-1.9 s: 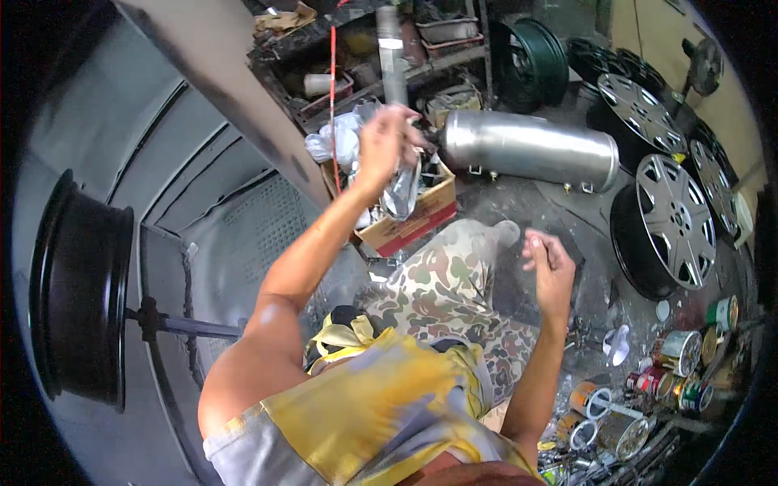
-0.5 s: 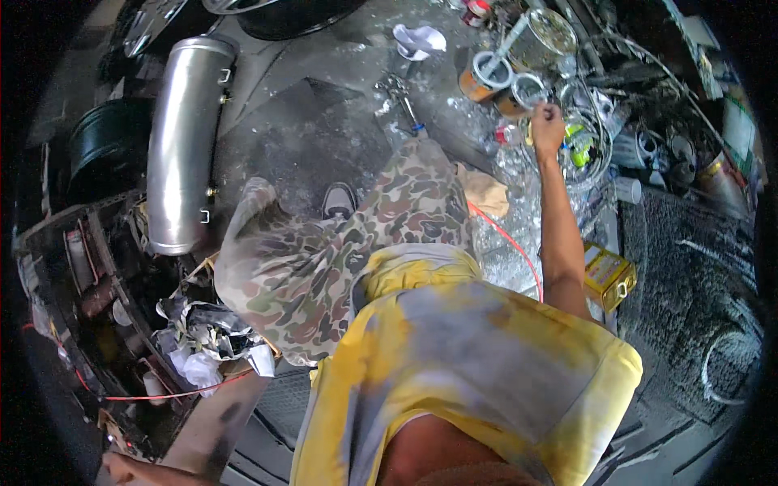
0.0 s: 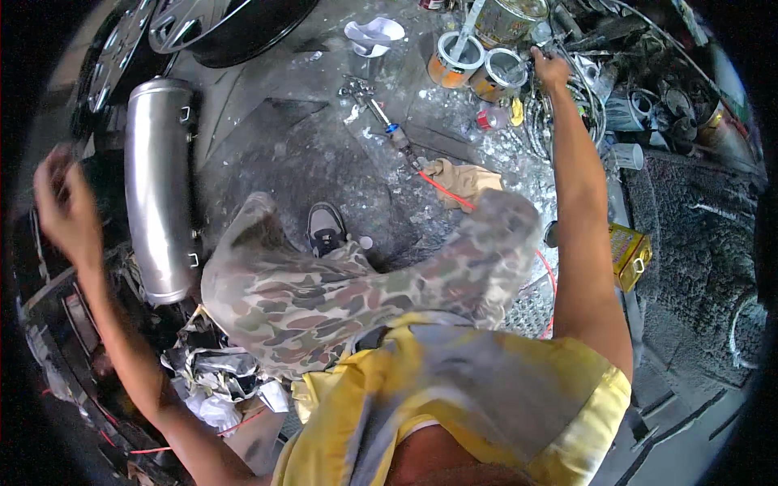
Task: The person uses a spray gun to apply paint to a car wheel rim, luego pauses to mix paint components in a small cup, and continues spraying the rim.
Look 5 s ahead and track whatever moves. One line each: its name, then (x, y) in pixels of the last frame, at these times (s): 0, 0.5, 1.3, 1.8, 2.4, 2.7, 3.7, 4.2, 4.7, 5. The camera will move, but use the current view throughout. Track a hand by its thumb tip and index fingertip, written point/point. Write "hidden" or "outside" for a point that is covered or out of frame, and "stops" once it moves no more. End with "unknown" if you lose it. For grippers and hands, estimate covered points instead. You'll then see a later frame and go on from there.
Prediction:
small cup with red Coca-Cola label: (491, 117) (491, 117) (491, 117) (503, 130) (493, 135) (492, 142) (501, 143) (502, 136) stops
flat metal stirring blade: (515, 66) (542, 64) (538, 113) (517, 101) (504, 122) (496, 134) (506, 138) (523, 126) (536, 117) (538, 110)
left hand: (67, 171)/(60, 155) (483, 40)/(470, 32) (528, 93)/(518, 85) (525, 108)/(511, 95) (523, 116)/(513, 108) (527, 120)/(504, 114) (543, 121)/(518, 113) (544, 116)/(510, 103) (550, 127)/(513, 109) (546, 123)/(511, 106)
right hand: (531, 50)/(546, 57) (564, 59)/(567, 71) (559, 115)/(556, 112) (489, 136)/(512, 115) (478, 134)/(498, 119) (479, 147)/(499, 127) (486, 145)/(505, 129) (487, 141)/(510, 124) stops

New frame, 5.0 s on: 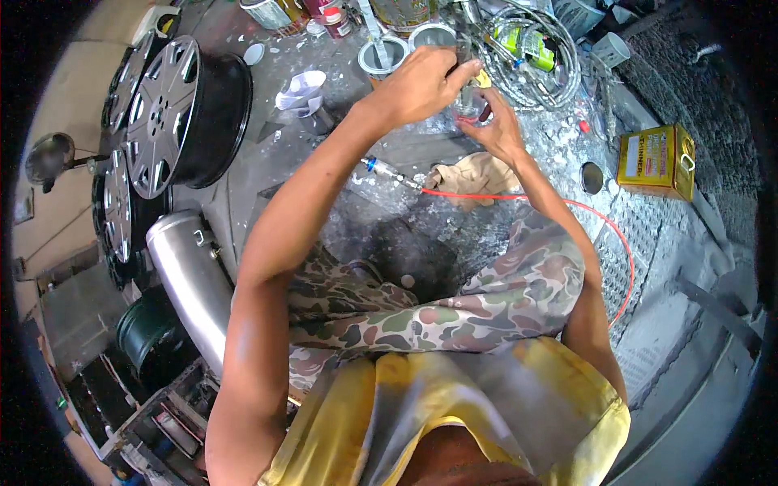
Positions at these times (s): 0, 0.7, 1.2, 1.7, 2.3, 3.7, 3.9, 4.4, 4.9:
small cup with red Coca-Cola label: (472, 107) (485, 99) (486, 100) (490, 106) (506, 119) (549, 120) (545, 117) (543, 111) (538, 108)
flat metal stirring blade: (466, 63) (458, 36) (426, 29) (436, 50) stops
metal paint spray gun: (323, 131) (323, 131) (323, 131) (323, 131) (339, 144) (469, 165) stops
white paper paint strainer: (300, 91) (300, 91) (300, 91) (300, 91) (311, 93) (500, 110) stops
red air hose: (511, 197) (511, 197) (511, 197) (511, 197) (511, 197) (601, 258) stops
left hand: (483, 70)/(442, 78) (465, 37)/(427, 55) (425, 12)/(407, 32) (373, 98)/(352, 113) (340, 138)/(347, 144) (486, 171)/(483, 182) stops
right hand: (461, 123)/(473, 93) (473, 113)/(486, 86) (475, 115)/(492, 91) (477, 120)/(496, 97) (492, 132)/(508, 103) (562, 137)/(549, 97) (565, 132)/(546, 92) (564, 127)/(542, 87) (559, 125)/(530, 88)

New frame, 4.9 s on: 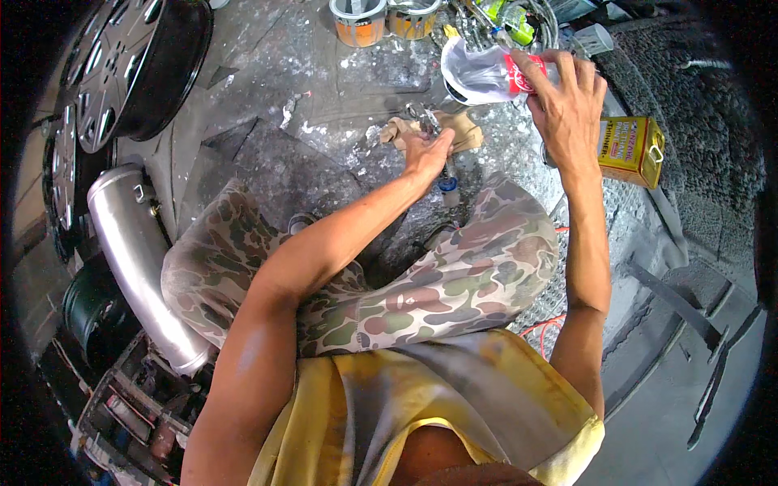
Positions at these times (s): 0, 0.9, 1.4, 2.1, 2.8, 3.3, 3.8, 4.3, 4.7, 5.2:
small cup with red Coca-Cola label: (525, 73) (487, 64) (453, 51) (446, 52) (439, 54) stops
metal paint spray gun: (432, 123) (394, 125) (390, 124) (405, 116) (392, 121) (394, 116) (402, 102) (453, 124) (454, 107) (463, 98)
white paper paint strainer: (477, 72) (407, 74) (405, 74) (444, 56) (475, 29) (454, 38) stops
beige rag: (457, 131) (457, 131) (457, 131) (457, 131) (457, 131) (457, 131) (456, 134) (562, 102) (502, 125) (479, 126)
red air hose: (562, 230) (603, 239) (603, 235) (596, 230) (597, 226) (597, 220) (592, 217) (604, 232) (600, 229) (411, 226)
left hand: (449, 131)/(445, 139) (406, 134)/(409, 141) (404, 131)/(409, 141) (420, 120)/(412, 130) (411, 127)/(408, 142) (406, 119)/(409, 132) (407, 114)/(416, 121) (447, 139)/(450, 146) (448, 125)/(449, 138) (465, 113)/(461, 124)
right hand: (539, 95)/(518, 52) (471, 71)/(493, 55) (443, 62)/(465, 41) (485, 85)/(480, 73) (499, 58)/(499, 52) (471, 68)/(474, 49) (449, 152)/(458, 138) (552, 96)/(541, 87) (505, 128)/(510, 99) (499, 120)/(505, 105)

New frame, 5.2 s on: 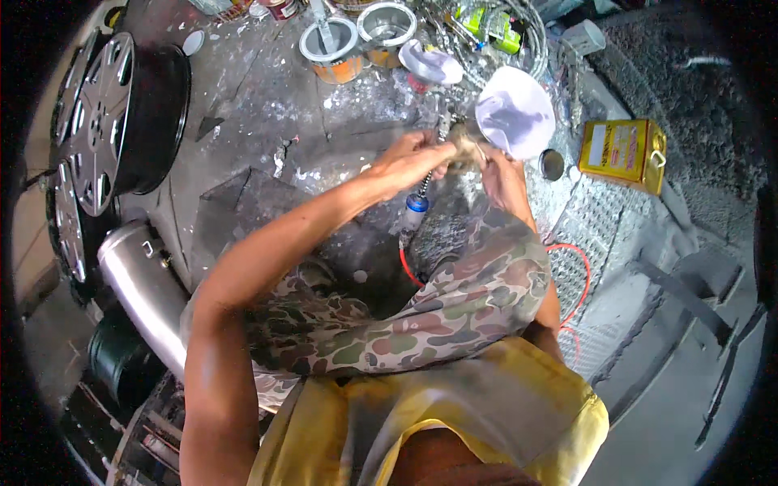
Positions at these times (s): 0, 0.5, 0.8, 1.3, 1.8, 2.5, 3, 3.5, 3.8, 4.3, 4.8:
metal paint spray gun: (447, 134) (431, 128) (504, 117) (756, 238) hidden hidden hidden hidden hidden hidden hidden
beige rag: (469, 151) (425, 157) (425, 157) (425, 157) (425, 157) hidden hidden hidden hidden hidden hidden
red air hose: (411, 272) (410, 275) (458, 266) (679, 381) hidden hidden hidden hidden hidden hidden hidden
left hand: (452, 147)/(449, 158) (449, 153)/(438, 159) (518, 144)/(507, 147) (753, 297)/(729, 281) unknown
right hand: (488, 145)/(492, 128) (522, 161)/(538, 144) (496, 169)/(509, 130) (747, 256)/(743, 238) unknown

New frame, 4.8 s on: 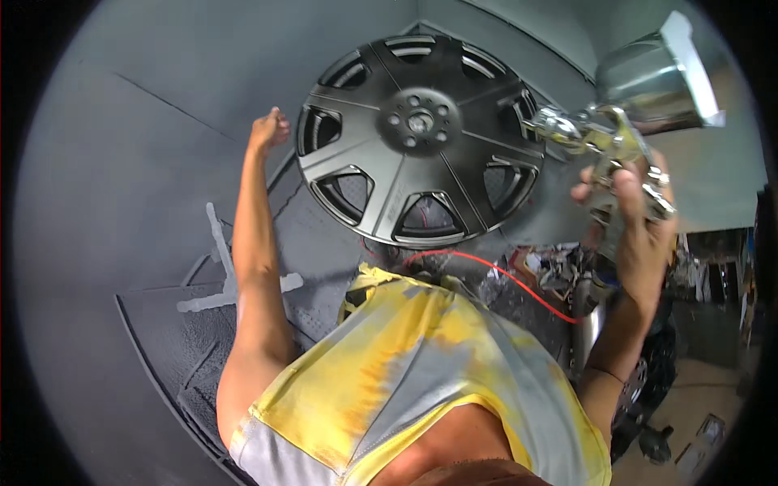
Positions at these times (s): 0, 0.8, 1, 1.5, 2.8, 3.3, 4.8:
metal paint spray gun: (611, 136) (580, 201) (550, 178) (536, 151) (540, 125) (537, 140) (532, 247)
red air hose: (504, 273) (500, 294) (491, 285) (465, 291) (471, 314) (494, 338) (459, 357)
left hand: (276, 107)/(286, 117) (297, 121)/(303, 131) (312, 158)/(321, 168) (322, 167)/(338, 171) (348, 198)/(355, 195) (417, 244)/(425, 248) (339, 203)/(350, 203)
right hand: (623, 163)/(615, 138) (573, 215)/(577, 202) (547, 193)/(553, 176) (532, 160)/(533, 153) (535, 130)/(539, 133) (528, 153)/(531, 152) (523, 264)/(527, 249)

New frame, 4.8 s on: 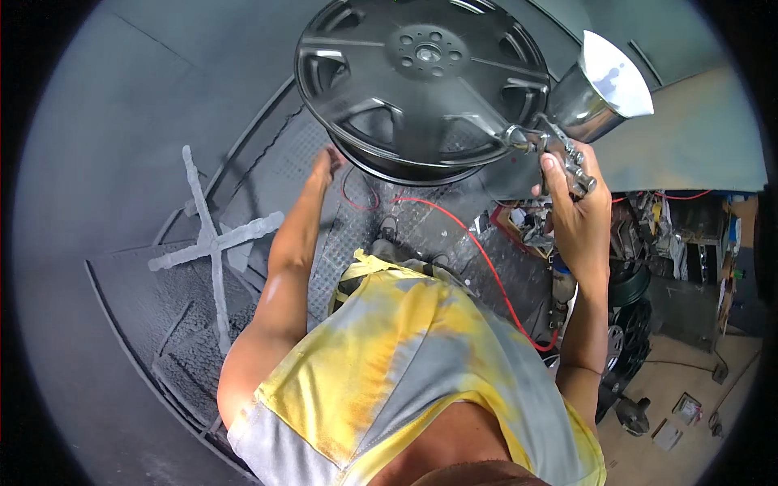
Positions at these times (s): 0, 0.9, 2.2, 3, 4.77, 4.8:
metal paint spray gun: (557, 143) outside (596, 158) (554, 217) (567, 63) (563, 63)
red air hose: (489, 261) (470, 208) (483, 270) (477, 270) (521, 233) (521, 228)
left hand: (328, 147)/(339, 147) (362, 176)/(371, 180) (343, 170)/(353, 171) (397, 189)/(406, 193) (321, 137)/(342, 134) (331, 144)/(353, 139)
right hand: (551, 157)/(551, 148) outside (588, 160)/(588, 163) (543, 229)/(549, 218) (561, 67)/(559, 75) (557, 66)/(555, 75)

